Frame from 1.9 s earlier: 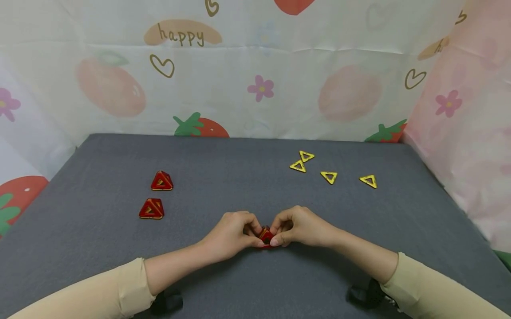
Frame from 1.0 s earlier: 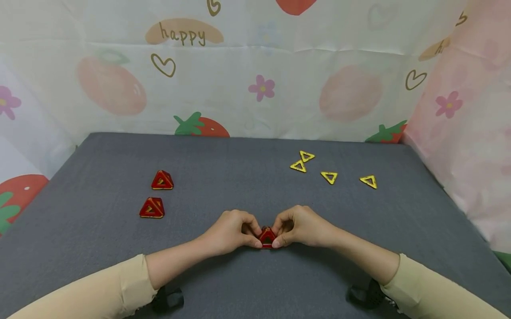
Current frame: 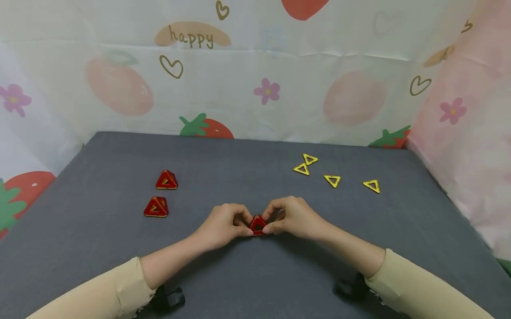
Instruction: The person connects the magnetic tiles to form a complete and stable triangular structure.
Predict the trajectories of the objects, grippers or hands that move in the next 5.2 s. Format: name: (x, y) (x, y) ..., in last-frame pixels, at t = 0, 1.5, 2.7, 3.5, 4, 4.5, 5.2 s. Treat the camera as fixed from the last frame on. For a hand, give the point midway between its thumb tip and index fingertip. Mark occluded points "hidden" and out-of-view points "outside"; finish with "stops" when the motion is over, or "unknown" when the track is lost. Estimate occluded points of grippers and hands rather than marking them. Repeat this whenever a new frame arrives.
red magnetic tile pyramid: (258, 225) (214, 174) (200, 176) stops
left hand: (251, 224) (208, 172) (202, 172) (212, 164) (232, 168) (258, 175) (290, 166)
right hand: (259, 222) (219, 174) (205, 176) (221, 170) (251, 162) (309, 157) (362, 171)

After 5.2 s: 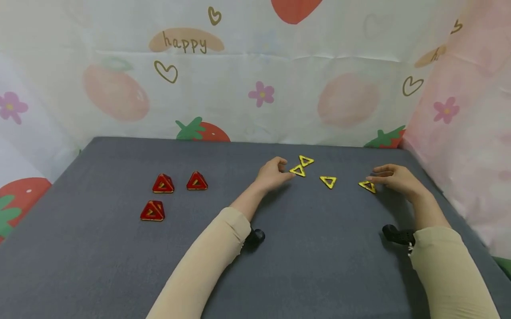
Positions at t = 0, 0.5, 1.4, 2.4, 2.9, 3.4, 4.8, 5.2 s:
yellow and red triangular tile: (368, 186) (369, 185) (368, 185) (364, 180) (323, 195) (299, 239) (284, 256) (284, 256)
left hand: (286, 167) (293, 164) (296, 166) (297, 167) (297, 167) (296, 167) (295, 168) (290, 170)
right hand: (358, 172) (361, 178) (359, 181) (354, 175) (317, 189) (293, 229) (281, 248) (281, 249)

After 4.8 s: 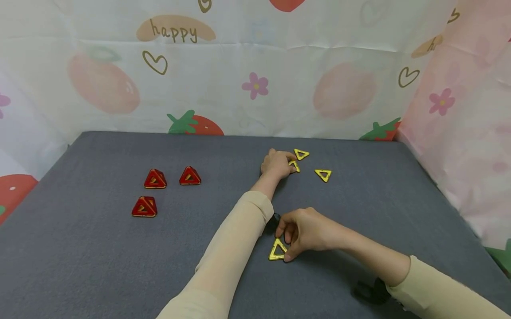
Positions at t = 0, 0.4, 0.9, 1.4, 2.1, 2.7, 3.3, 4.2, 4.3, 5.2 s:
yellow and red triangular tile: (295, 167) (291, 166) (285, 174) (272, 193) (258, 226) (267, 242) (270, 244) stops
left hand: (291, 162) (286, 164) (282, 170) (269, 188) (257, 221) (265, 237) (270, 241) stops
right hand: (276, 243) (276, 244) (276, 243) (276, 244) (276, 244) (276, 244) (276, 244) (278, 243) (278, 242) (286, 180)

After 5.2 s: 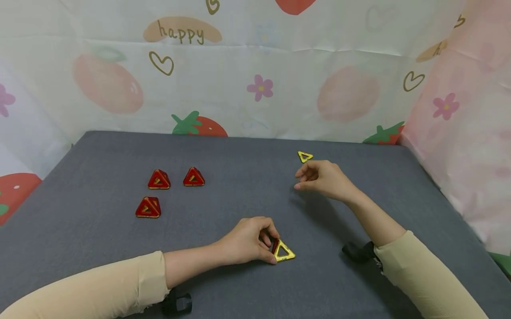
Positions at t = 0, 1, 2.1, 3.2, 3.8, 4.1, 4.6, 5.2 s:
yellow and red triangular tile: (305, 157) (305, 157) (307, 158) (295, 181) (294, 221) (294, 235) (292, 241) (287, 244)
right hand: (290, 182) (300, 154) (300, 157) (289, 177) (288, 215) (288, 228) (287, 234) (282, 240)

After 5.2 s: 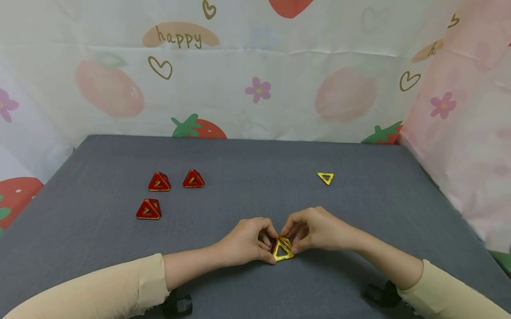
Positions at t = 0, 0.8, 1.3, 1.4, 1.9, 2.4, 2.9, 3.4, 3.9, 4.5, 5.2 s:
right hand: (281, 240) (279, 241) (279, 240) (279, 240) (277, 232) (296, 185) (318, 158) (322, 166) (320, 172) (318, 176) (323, 173)

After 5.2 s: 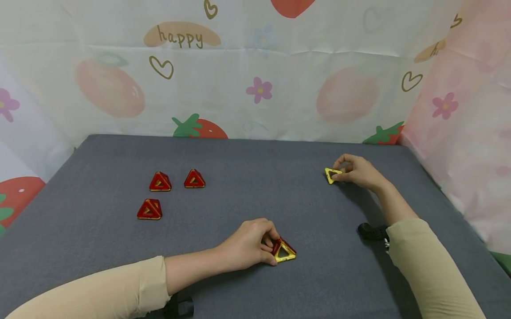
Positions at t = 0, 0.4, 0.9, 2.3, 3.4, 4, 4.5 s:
yellow and red triangular tile: (332, 175) (328, 181) (308, 202) (284, 257) stops
right hand: (324, 173) (320, 177) (303, 198) (282, 252) (285, 242) (283, 249) (283, 249)

